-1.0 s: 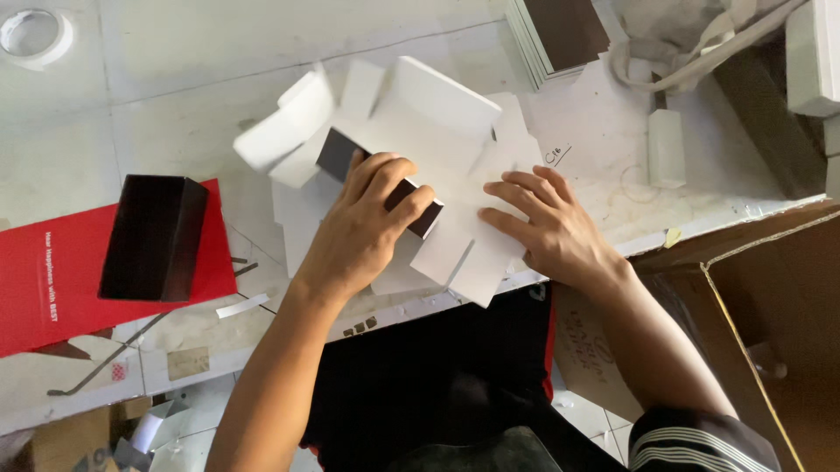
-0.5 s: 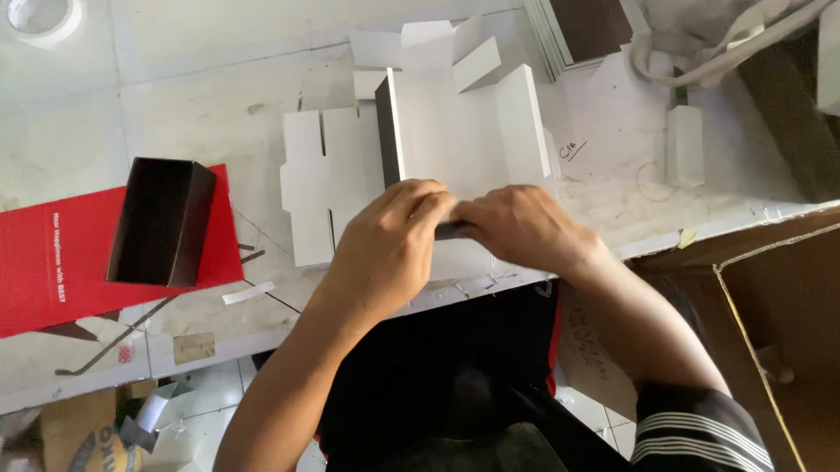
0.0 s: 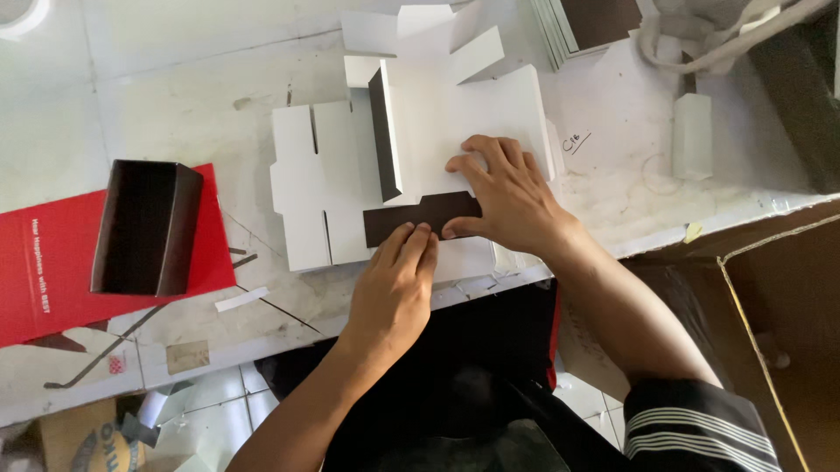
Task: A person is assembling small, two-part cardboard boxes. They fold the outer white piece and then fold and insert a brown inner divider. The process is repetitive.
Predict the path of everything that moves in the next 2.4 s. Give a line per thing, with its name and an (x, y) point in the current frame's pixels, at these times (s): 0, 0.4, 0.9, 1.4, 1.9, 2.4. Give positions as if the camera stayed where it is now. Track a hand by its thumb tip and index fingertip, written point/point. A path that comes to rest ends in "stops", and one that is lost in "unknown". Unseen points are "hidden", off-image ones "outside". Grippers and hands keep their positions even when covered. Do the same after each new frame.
white and brown cardboard box blank: (449, 131) (451, 132) (437, 129) (440, 134) (435, 136) (434, 142)
left hand: (422, 266)/(432, 241) (443, 253)/(454, 227) (431, 231)/(431, 212) (427, 223)/(435, 223) (470, 268)/(473, 228) (461, 264)/(457, 226)
right hand: (450, 235)/(454, 173) (470, 239)/(459, 210) (472, 218)/(455, 207) (503, 218)/(499, 198) (503, 241)/(482, 216) (503, 213)/(495, 184)

